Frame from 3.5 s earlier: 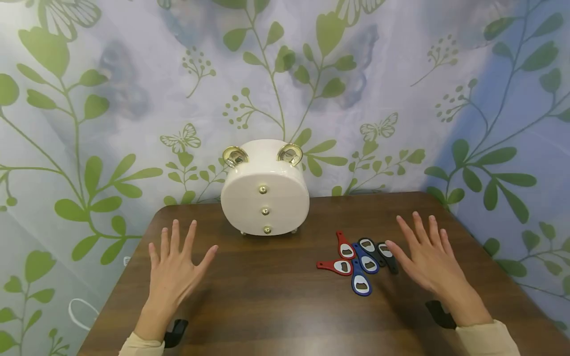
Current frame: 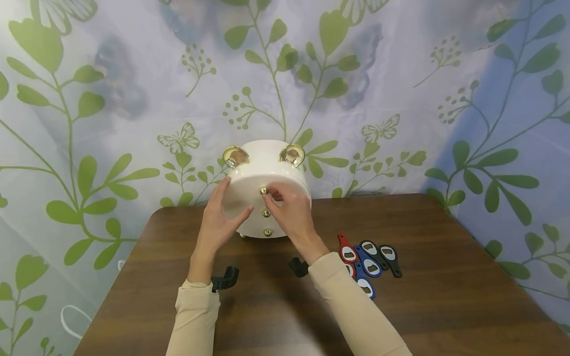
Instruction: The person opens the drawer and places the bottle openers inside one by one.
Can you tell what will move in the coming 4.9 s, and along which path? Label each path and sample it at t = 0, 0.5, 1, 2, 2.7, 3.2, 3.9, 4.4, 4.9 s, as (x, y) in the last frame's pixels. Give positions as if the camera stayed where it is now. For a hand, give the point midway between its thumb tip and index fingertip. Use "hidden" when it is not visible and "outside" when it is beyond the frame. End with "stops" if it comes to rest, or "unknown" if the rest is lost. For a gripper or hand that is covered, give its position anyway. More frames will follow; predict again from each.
cream arched top drawer with gold knob: (265, 189) (263, 189) (264, 190) (266, 199) stops
right hand: (269, 195) (266, 194) (268, 196) (270, 211) (271, 215) (277, 211) (324, 199) (344, 205) (348, 226)

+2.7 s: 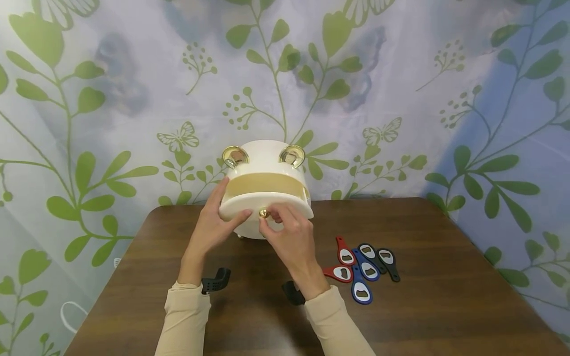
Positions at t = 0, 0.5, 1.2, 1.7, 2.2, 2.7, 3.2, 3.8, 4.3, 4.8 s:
red bottle opener: (344, 252) (344, 252) (344, 252) (344, 252) (344, 252) (343, 253) (343, 253) (340, 251) (339, 235) (337, 221)
right hand: (269, 217) (275, 212) (323, 201) (343, 207) (347, 229) (345, 240) (343, 240) (339, 235) (339, 221) (340, 207)

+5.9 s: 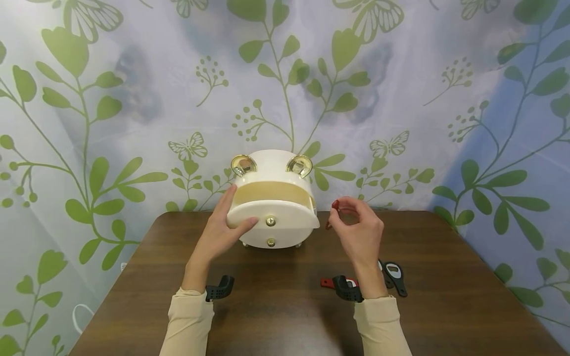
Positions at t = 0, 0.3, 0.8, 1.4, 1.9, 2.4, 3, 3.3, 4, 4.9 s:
red bottle opener: (332, 216) (328, 212) (324, 207) (318, 203) (300, 201) (289, 199) stops
right hand: (340, 205) (340, 203) (339, 201) (333, 201) (310, 208) (305, 209) (321, 205) (331, 204) (335, 223) (326, 269)

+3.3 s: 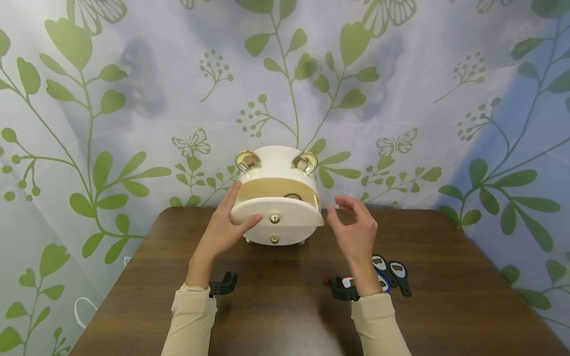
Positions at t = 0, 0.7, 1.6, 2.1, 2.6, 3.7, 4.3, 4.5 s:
red bottle opener: (343, 282) (343, 282) (343, 282) (337, 282) (341, 283) (344, 267) (342, 249) (342, 242)
right hand: (337, 203) (340, 222) (330, 268) (332, 281) (339, 285) (341, 269) (343, 248) (342, 241)

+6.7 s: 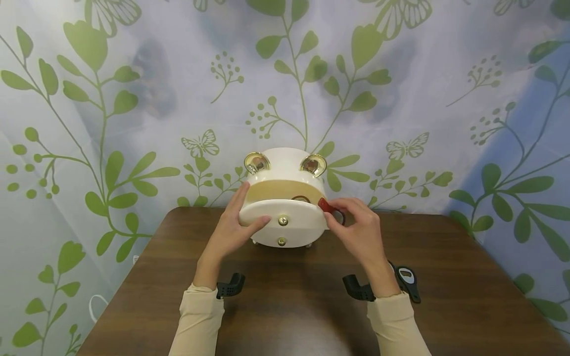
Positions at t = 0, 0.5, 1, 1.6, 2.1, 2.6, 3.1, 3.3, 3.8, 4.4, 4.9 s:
red bottle opener: (332, 211) (326, 203) (319, 194) (308, 188) (296, 193) hidden hidden hidden hidden hidden hidden
right hand: (331, 210) (326, 203) (317, 192) (306, 186) (303, 189) (305, 192) (307, 206) (304, 215) (289, 226) (286, 223) (284, 211)

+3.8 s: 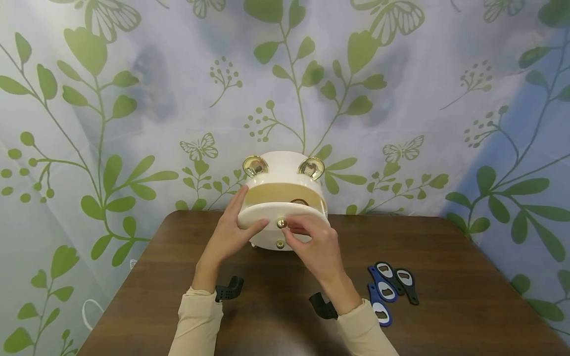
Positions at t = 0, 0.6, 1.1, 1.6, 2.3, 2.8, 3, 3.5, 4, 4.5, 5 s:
cream arched top drawer with gold knob: (281, 214) (280, 211) (279, 203) (280, 198) stops
cream rectangular middle drawer with gold knob: (279, 235) (279, 235) (279, 235) (279, 235) (279, 235) (279, 235) (279, 235) (273, 215) (273, 219) (269, 220) (273, 224)
right hand: (288, 227) (284, 224) (283, 212) (284, 205) (286, 202) (287, 214) (286, 218) (283, 223) (282, 225) (282, 227) (284, 234)

